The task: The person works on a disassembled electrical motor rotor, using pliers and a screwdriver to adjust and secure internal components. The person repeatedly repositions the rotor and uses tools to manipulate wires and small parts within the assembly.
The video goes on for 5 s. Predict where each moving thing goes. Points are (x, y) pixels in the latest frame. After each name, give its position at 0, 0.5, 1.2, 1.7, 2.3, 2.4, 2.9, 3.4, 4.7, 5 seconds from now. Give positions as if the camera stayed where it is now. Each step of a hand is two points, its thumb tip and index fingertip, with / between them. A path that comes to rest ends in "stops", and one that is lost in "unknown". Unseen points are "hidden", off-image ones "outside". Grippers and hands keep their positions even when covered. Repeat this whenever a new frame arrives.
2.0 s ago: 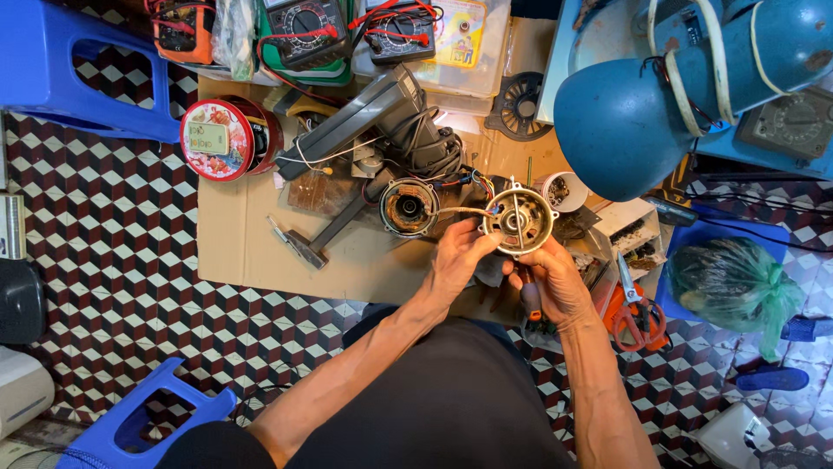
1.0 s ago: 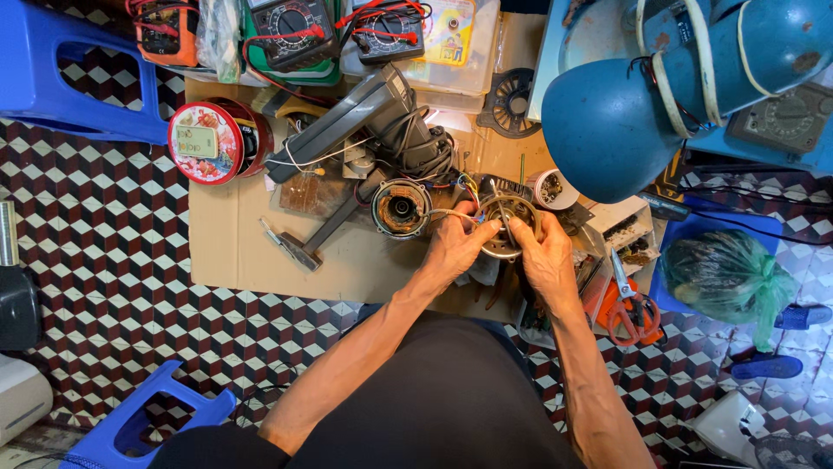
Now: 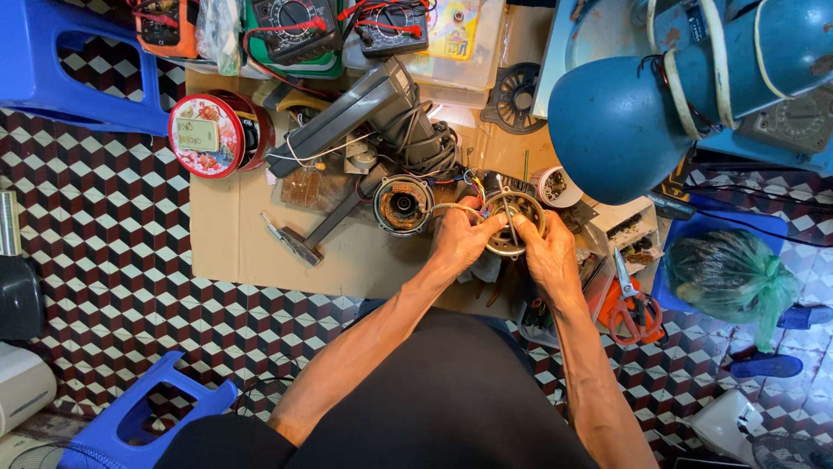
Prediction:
screwdriver with orange and dark handle: (514, 234) (514, 234) (531, 258) (530, 258) (525, 259) (524, 257) (518, 239) (520, 239) (519, 259) (518, 260)
left hand: (505, 219)/(492, 212) (500, 219)/(495, 209) (493, 213)/(500, 211) (493, 218)/(495, 206) (497, 217)/(484, 203) (498, 216)/(486, 205) (505, 213)/(494, 201) (505, 213)/(492, 206) (513, 217)/(507, 195) (513, 219)/(504, 202)
right hand: (519, 216)/(521, 217) (521, 217)/(521, 220) (538, 223)/(534, 209) (539, 222)/(525, 210) (536, 225)/(527, 208) (535, 227)/(530, 209) (530, 234)/(539, 210) (530, 233)/(538, 210) (500, 260)/(503, 271) (511, 260)/(515, 264)

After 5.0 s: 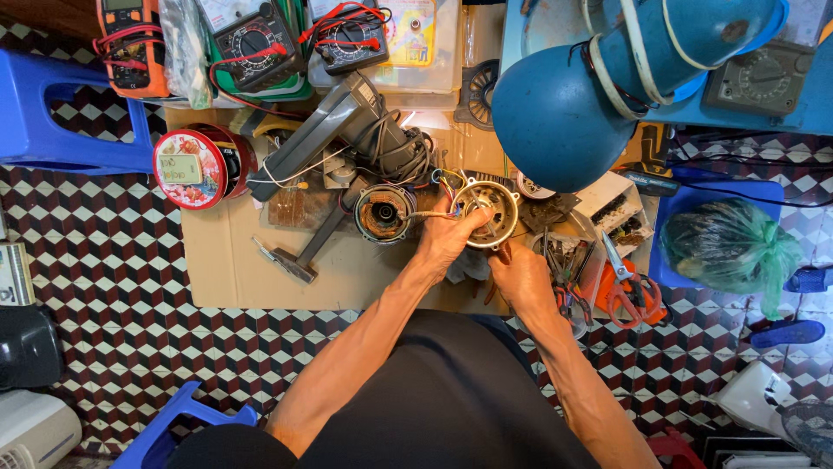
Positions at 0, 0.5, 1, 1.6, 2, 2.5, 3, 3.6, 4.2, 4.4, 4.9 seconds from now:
screwdriver with orange and dark handle: (501, 253) (504, 255) (504, 250) (508, 236) (509, 251) (500, 255) (497, 266) (491, 259) (500, 250) (499, 248) (507, 249)
right hand: (493, 254)/(499, 257) (500, 266)/(516, 251) (492, 254)/(507, 245) (508, 244)/(517, 238) (533, 242)/(512, 244) (513, 242)/(503, 240) (484, 241)/(495, 205) (485, 247)/(496, 214) (482, 250)/(507, 213) (485, 250)/(511, 208) (484, 255)/(500, 218)

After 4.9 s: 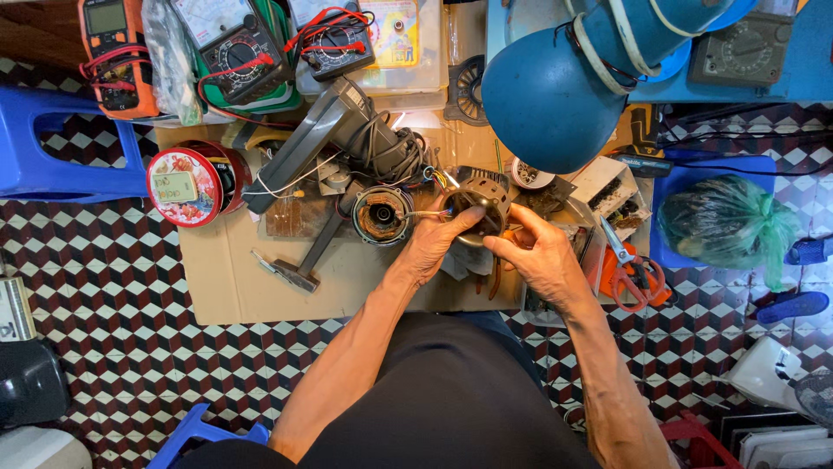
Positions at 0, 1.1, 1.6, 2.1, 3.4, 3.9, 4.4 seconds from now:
screwdriver with orange and dark handle: (510, 234) hidden (492, 240) (488, 243) (493, 250) (489, 255) (498, 260)
left hand: (476, 210)/(475, 187) (458, 203)/(468, 199) (462, 229)/(466, 210) (469, 225)/(471, 215) (463, 228)/(465, 215) (457, 230)/(463, 214) (468, 233)/(474, 217)
right hand: (487, 242)/(500, 206) (490, 235)/(490, 200) (480, 250)/(505, 204) (470, 253)/(500, 185) (483, 256)/(490, 252) (482, 264)/(486, 267) (508, 274)/(510, 262)

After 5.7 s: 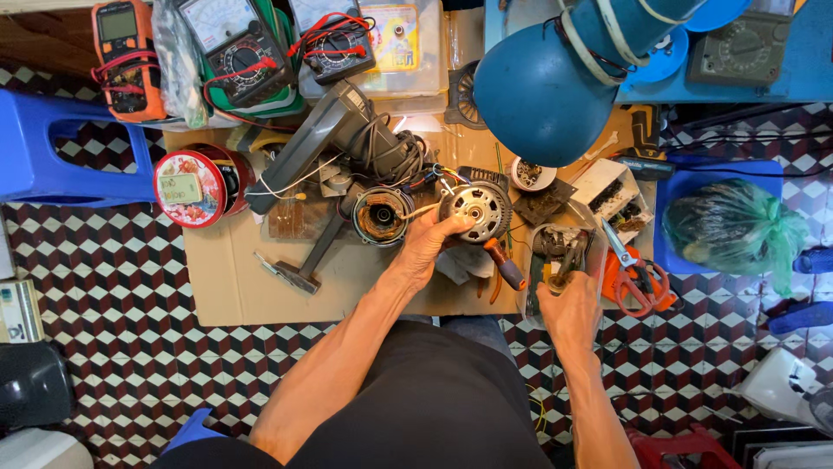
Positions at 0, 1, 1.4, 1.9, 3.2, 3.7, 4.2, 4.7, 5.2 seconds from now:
screwdriver with orange and dark handle: (497, 254) (480, 242) (477, 241) (482, 244) (482, 244) (497, 251) (503, 249) (497, 242) (494, 242)
motor rotor with steel shaft: (561, 276) (495, 210) (472, 207) (477, 201) (578, 241) (552, 269) (545, 274) hidden hidden
right hand: (541, 283)/(568, 278) (476, 224)/(499, 192) (461, 218)/(475, 180) (464, 215)/(481, 179) (559, 245)/(578, 238) (533, 280)/(560, 275) (558, 254)/(557, 246) (497, 223)/(503, 210) (487, 219)/(492, 203)

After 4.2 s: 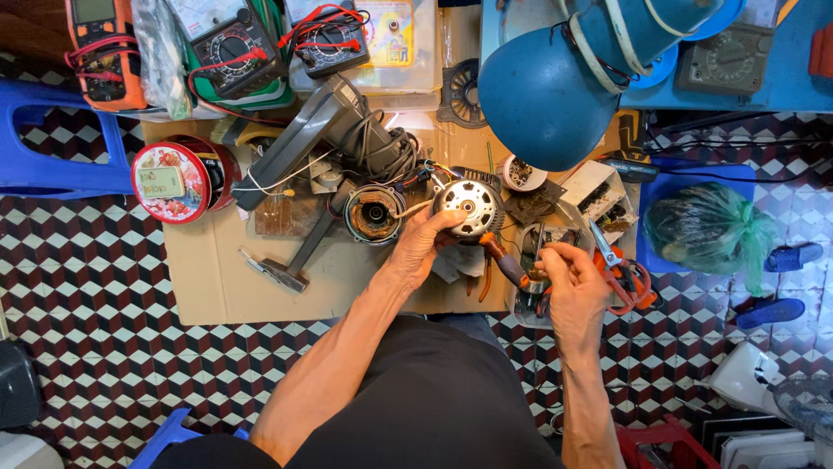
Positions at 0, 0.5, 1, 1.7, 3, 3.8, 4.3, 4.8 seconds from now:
left hand: (457, 214)/(462, 203) (456, 215)/(459, 200) (455, 218)/(459, 201) (451, 221)/(457, 200) (453, 202)/(462, 196) (442, 185)/(456, 190) (459, 208)/(472, 202) (466, 218)/(458, 222)
right hand: (551, 256)/(549, 248) (493, 225)/(498, 212) (482, 220)/(486, 204) (480, 217)/(486, 202) (502, 206)/(486, 219) (512, 200)/(490, 244) (496, 210)/(487, 242) (481, 235)/(488, 251)

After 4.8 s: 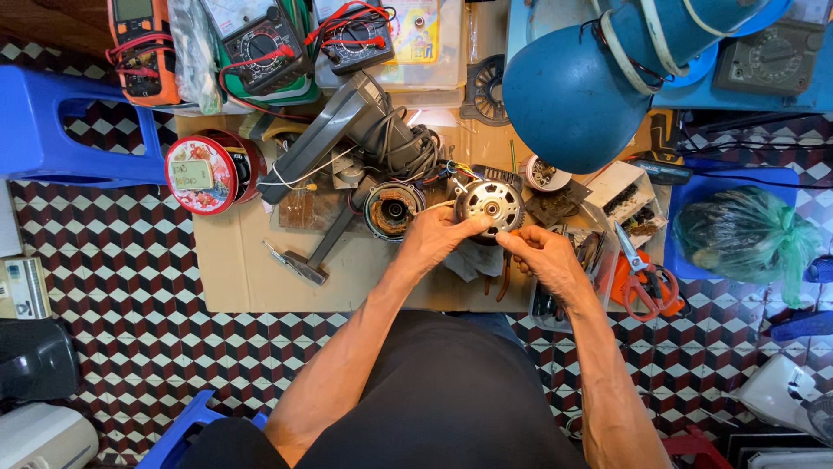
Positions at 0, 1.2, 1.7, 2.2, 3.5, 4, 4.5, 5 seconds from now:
round metal motor end cover: (489, 208) (503, 208) (507, 208) (505, 203) (495, 205) stops
screwdriver with orange and dark handle: (513, 253) (525, 250) (533, 251) (529, 244) (532, 245) (539, 244) (534, 238) (527, 245)
left hand: (488, 219)/(479, 223) (497, 245)/(503, 184) (501, 242)/(508, 186) (508, 237)/(509, 180) (511, 248)/(512, 250) (508, 223)/(517, 223) (508, 215)/(521, 224) (503, 221)/(515, 226)
right hand: (502, 237)/(509, 253) (522, 218)/(512, 244) (517, 210)/(520, 248) (516, 206)/(520, 245) (521, 206)/(517, 236) (529, 205)/(519, 234) (532, 192)/(547, 208) (501, 176)/(496, 171)

